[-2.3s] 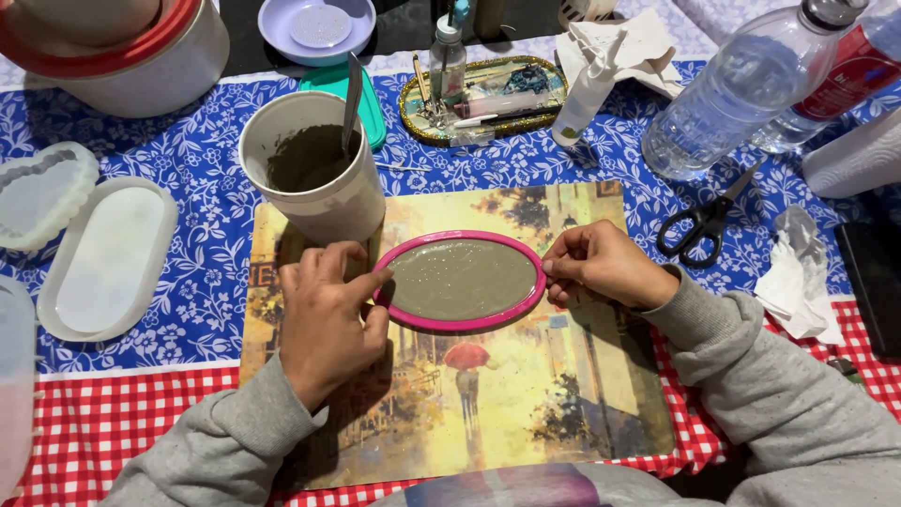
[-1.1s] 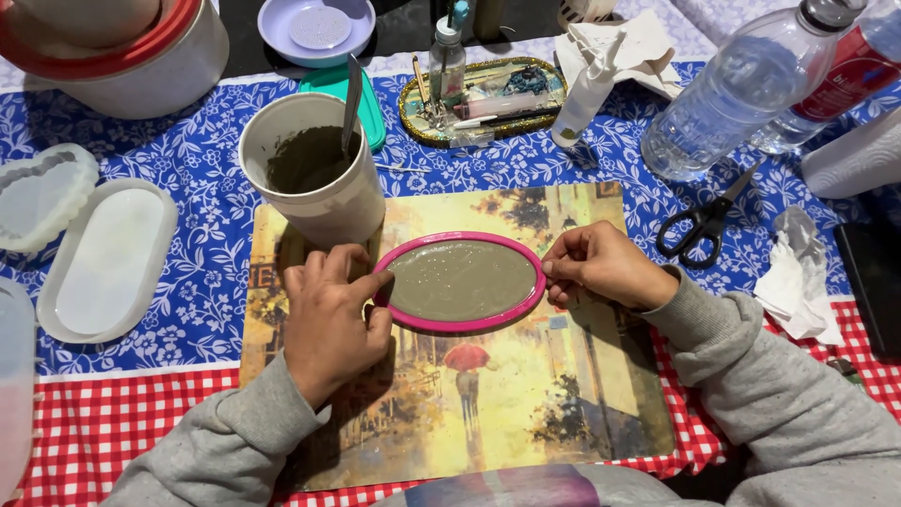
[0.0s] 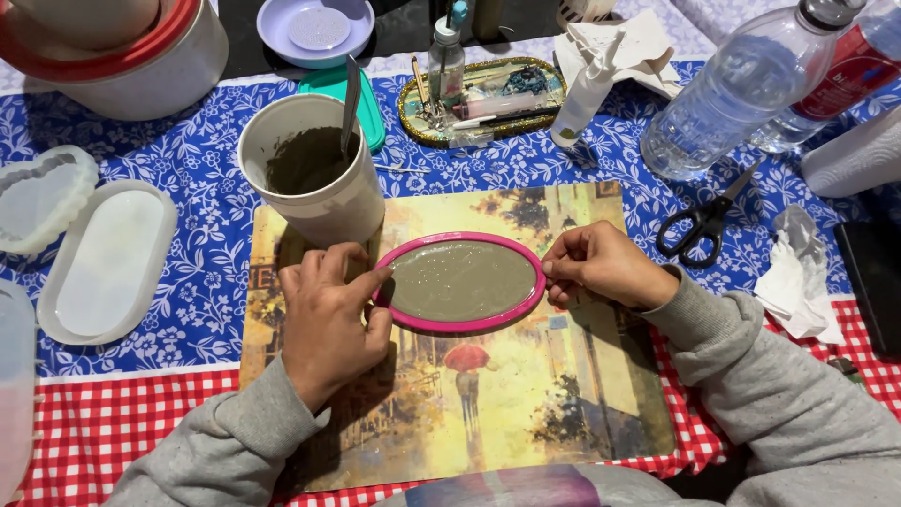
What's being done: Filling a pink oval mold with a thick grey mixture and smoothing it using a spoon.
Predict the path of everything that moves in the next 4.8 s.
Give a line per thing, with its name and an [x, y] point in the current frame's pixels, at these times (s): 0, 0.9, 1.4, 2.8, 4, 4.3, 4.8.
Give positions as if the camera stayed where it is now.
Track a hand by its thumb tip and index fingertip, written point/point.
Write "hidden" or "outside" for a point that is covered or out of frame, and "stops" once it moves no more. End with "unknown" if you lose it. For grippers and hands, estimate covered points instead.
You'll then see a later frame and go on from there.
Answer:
left hand: [379, 308]/[388, 274] [365, 279]/[359, 269] [368, 286]/[362, 262] [373, 295]/[363, 263] stops

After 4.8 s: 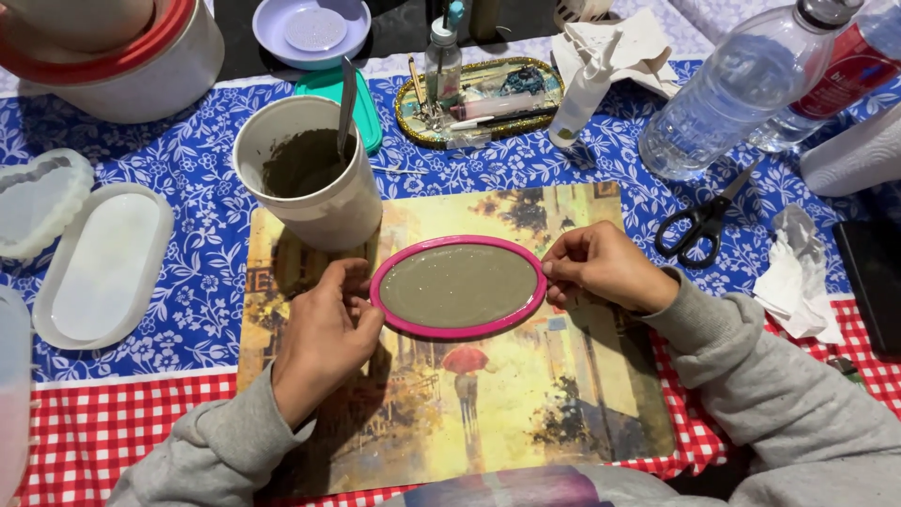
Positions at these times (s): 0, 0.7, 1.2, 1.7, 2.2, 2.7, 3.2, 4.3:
left hand: [373, 301]/[360, 259] [375, 305]/[359, 260] [371, 305]/[360, 262] [374, 308]/[359, 262] [376, 308]/[359, 263] [375, 300]/[399, 265] [367, 278]/[365, 280] [366, 287]/[381, 280]
right hand: [547, 267]/[543, 276] [547, 266]/[543, 275] [548, 267]/[544, 273] [548, 267]/[544, 274] [546, 266]/[543, 274] [559, 246]/[555, 255] [555, 253]/[556, 264] [547, 264]/[546, 274]

